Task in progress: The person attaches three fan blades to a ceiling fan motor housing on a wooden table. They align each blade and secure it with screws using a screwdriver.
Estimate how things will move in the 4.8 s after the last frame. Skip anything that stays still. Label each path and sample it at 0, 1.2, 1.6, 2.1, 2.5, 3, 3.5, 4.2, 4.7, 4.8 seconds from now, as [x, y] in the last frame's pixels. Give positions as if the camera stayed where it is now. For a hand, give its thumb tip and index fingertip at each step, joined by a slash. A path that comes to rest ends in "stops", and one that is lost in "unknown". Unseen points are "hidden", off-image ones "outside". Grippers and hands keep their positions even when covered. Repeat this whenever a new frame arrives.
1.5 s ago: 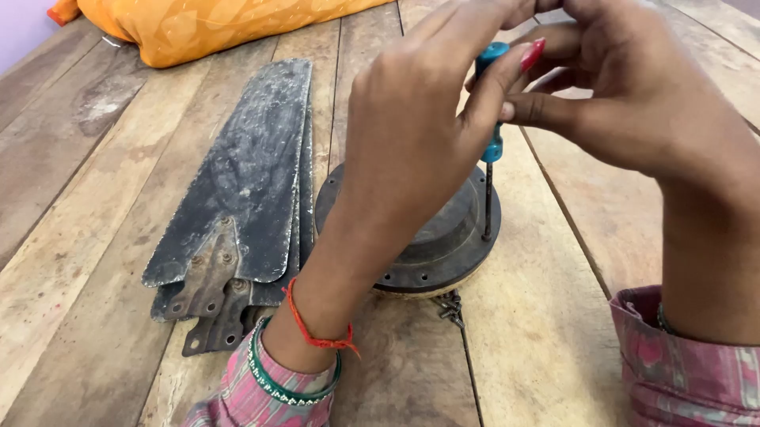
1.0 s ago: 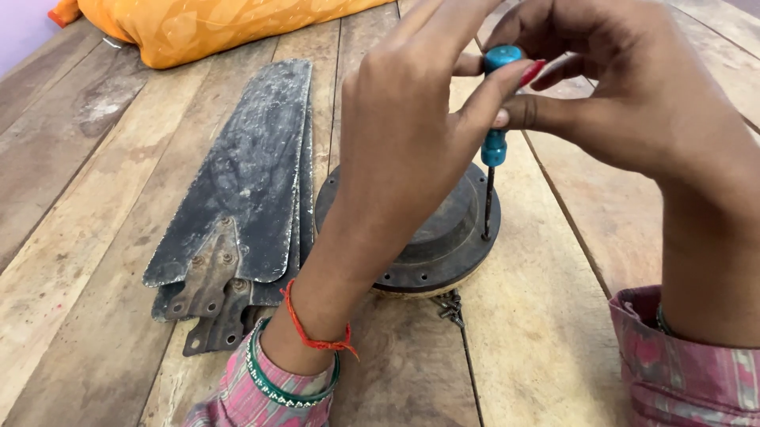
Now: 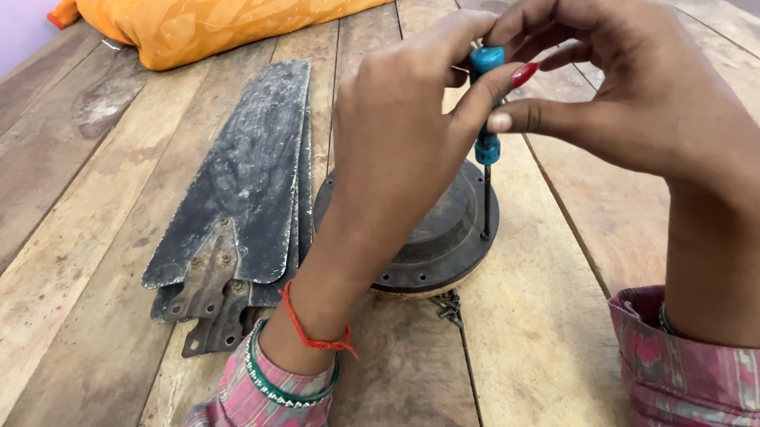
blue-handled screwdriver: hidden [454, 124] [383, 67] [374, 82] [373, 84] [362, 92] [298, 118] hidden [483, 237] [499, 236]
long dark bolt: [484, 236] [485, 230] [484, 233] hidden hidden hidden [452, 318] stops
left hand: [526, 70]/[495, 36] [490, 35]/[442, 8] outside/[265, 6] outside/[340, 58] [347, 13]/[324, 58] outside/[335, 80] [407, 11]/[397, 18] [353, 38]/[351, 26] [515, 224]/[496, 134] [507, 227]/[491, 141]
right hand: [500, 113]/[506, 47] [501, 106]/[520, 49] [487, 233]/[498, 211] [492, 233]/[508, 231] [499, 317]/[506, 312] [493, 311]/[474, 304] [438, 283]/[432, 239] [414, 130]/[423, 48] [502, 212]/[506, 153] [504, 222]/[508, 178]

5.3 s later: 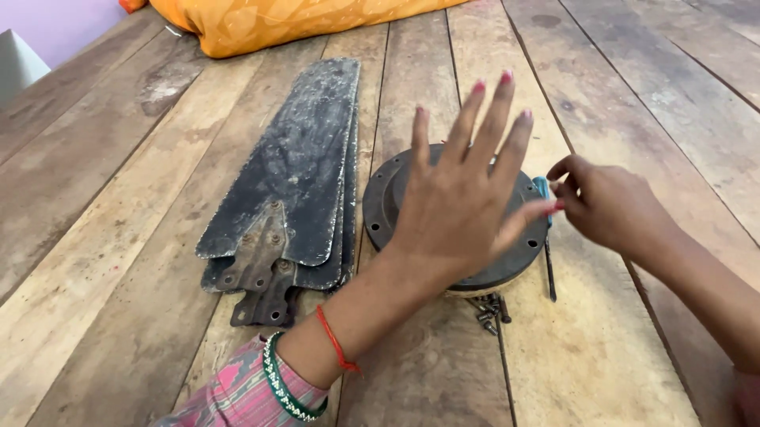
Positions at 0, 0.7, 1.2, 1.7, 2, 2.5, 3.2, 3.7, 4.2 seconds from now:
worn dark fan blade with bracket: [293, 164] [293, 164] [293, 164] [296, 168] [300, 166] [301, 165] [452, 122] [690, 123] [714, 180]
left hand: [556, 210]/[521, 118] [518, 303]/[532, 226] [465, 330]/[485, 236] [269, 173]/[227, 172] [255, 184]/[222, 205] [246, 175]/[237, 199] [360, 123]/[376, 140] [486, 127]/[486, 101] [539, 260]/[584, 180]
right hand: [555, 188]/[555, 178] [529, 190]/[539, 200] [533, 216]/[563, 253] [550, 215]/[579, 205] [552, 215]/[579, 205] [550, 215]/[578, 203] [626, 130]/[541, 147] [734, 128]/[685, 126] outside/[746, 189]

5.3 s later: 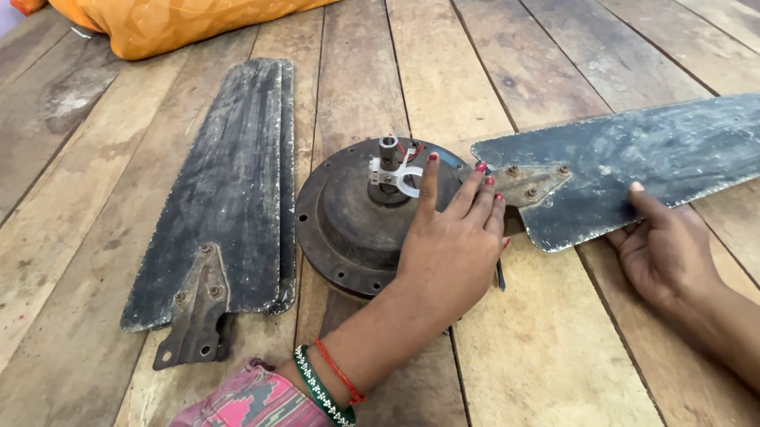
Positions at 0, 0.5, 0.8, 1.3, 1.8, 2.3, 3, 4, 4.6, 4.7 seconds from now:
worn dark fan blade with bracket: [623, 164] [625, 164] [622, 165] [624, 167] [631, 165] [632, 174] [633, 176] [632, 181] stops
left hand: [503, 239]/[494, 196] [500, 239]/[493, 195] [500, 239]/[493, 195] [491, 241]/[489, 194] [461, 291]/[478, 249] [457, 286]/[471, 248] stops
right hand: [638, 184]/[622, 178] [661, 178]/[650, 179] [647, 184]/[706, 162] [646, 194]/[670, 136] [591, 242]/[548, 193] [585, 239]/[540, 186] [604, 220]/[554, 185] [589, 241]/[541, 192] [592, 242]/[552, 190] [578, 251]/[554, 190]

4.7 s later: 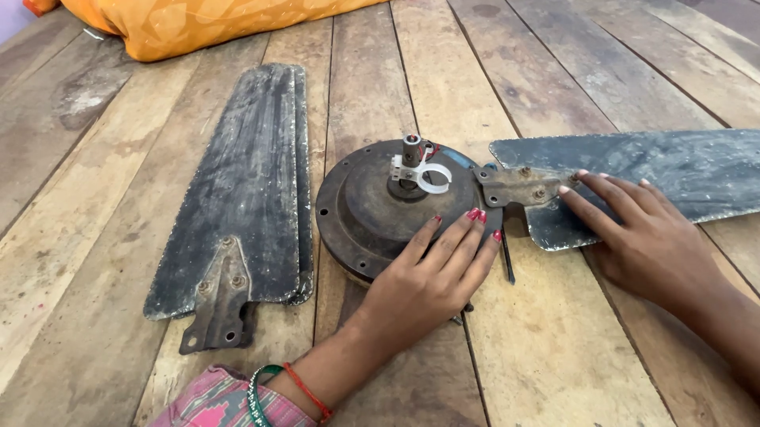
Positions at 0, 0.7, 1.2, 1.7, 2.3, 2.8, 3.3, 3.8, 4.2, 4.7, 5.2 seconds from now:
worn dark fan blade with bracket: [639, 181] [630, 184] [630, 184] [630, 184] [630, 184] [631, 175] [624, 175] [636, 178] [646, 168] stops
small metal screw: hidden hidden hidden hidden [514, 267] [665, 90] [584, 49] [529, 156] [496, 177] stops
left hand: [470, 274]/[487, 238] [471, 280]/[489, 240] [472, 280]/[491, 240] [473, 280]/[490, 240] [482, 287]/[494, 241] [593, 253]/[612, 199] [594, 214]/[591, 169] [596, 223]/[589, 196] [606, 230]/[607, 214] stops
right hand: [586, 248]/[565, 188] [504, 304]/[487, 296] [476, 326]/[474, 311] [472, 319]/[476, 308] [526, 273]/[527, 268] [646, 113]/[657, 112] [597, 51]/[604, 50] [543, 160]/[522, 153] [535, 175]/[502, 170] stops

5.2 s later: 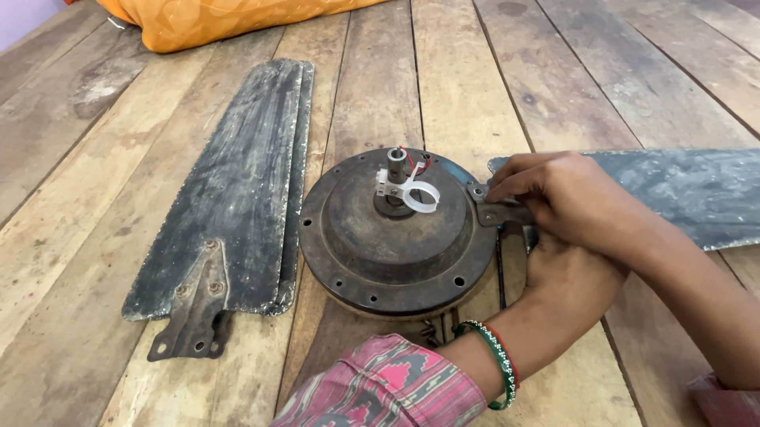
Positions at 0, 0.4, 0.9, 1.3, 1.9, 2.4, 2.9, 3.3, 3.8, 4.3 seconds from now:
left hand: [606, 257]/[607, 239] [608, 261]/[609, 245] [609, 262]/[609, 237] [615, 253]/[611, 229] [616, 261]/[611, 237] [621, 264]/[616, 237] [617, 256]/[614, 229] [616, 255]/[614, 232] [620, 252]/[617, 223] [616, 254]/[614, 226]
right hand: [533, 203]/[493, 193] [534, 208]/[494, 195] [502, 217]/[482, 199] [506, 216]/[469, 193] [492, 219]/[479, 203] [476, 223]/[496, 206] [484, 223]/[502, 198] [487, 219]/[490, 195] [482, 222]/[488, 199] [494, 220]/[495, 200]

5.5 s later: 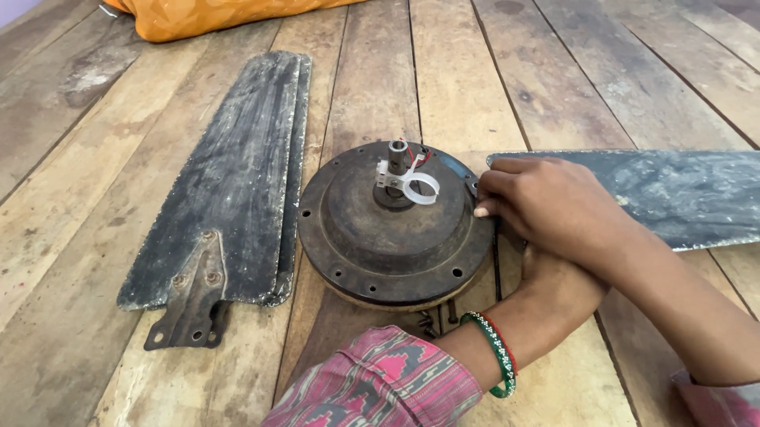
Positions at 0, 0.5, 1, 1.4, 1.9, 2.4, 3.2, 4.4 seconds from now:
worn dark fan blade with bracket: [653, 198] [674, 194] [637, 204] stops
left hand: [609, 247]/[605, 222] [598, 276]/[587, 238] [442, 319]/[442, 242] [429, 313]/[432, 244] [425, 319]/[430, 252] [477, 317]/[475, 282] [501, 267]/[495, 216] [489, 272]/[495, 219]
right hand: [482, 208]/[493, 192] [498, 199]/[516, 180] [465, 265]/[466, 260] [465, 344]/[443, 329] [459, 367]/[426, 342] [526, 205]/[504, 204] [491, 175]/[467, 165] [476, 178]/[497, 179]

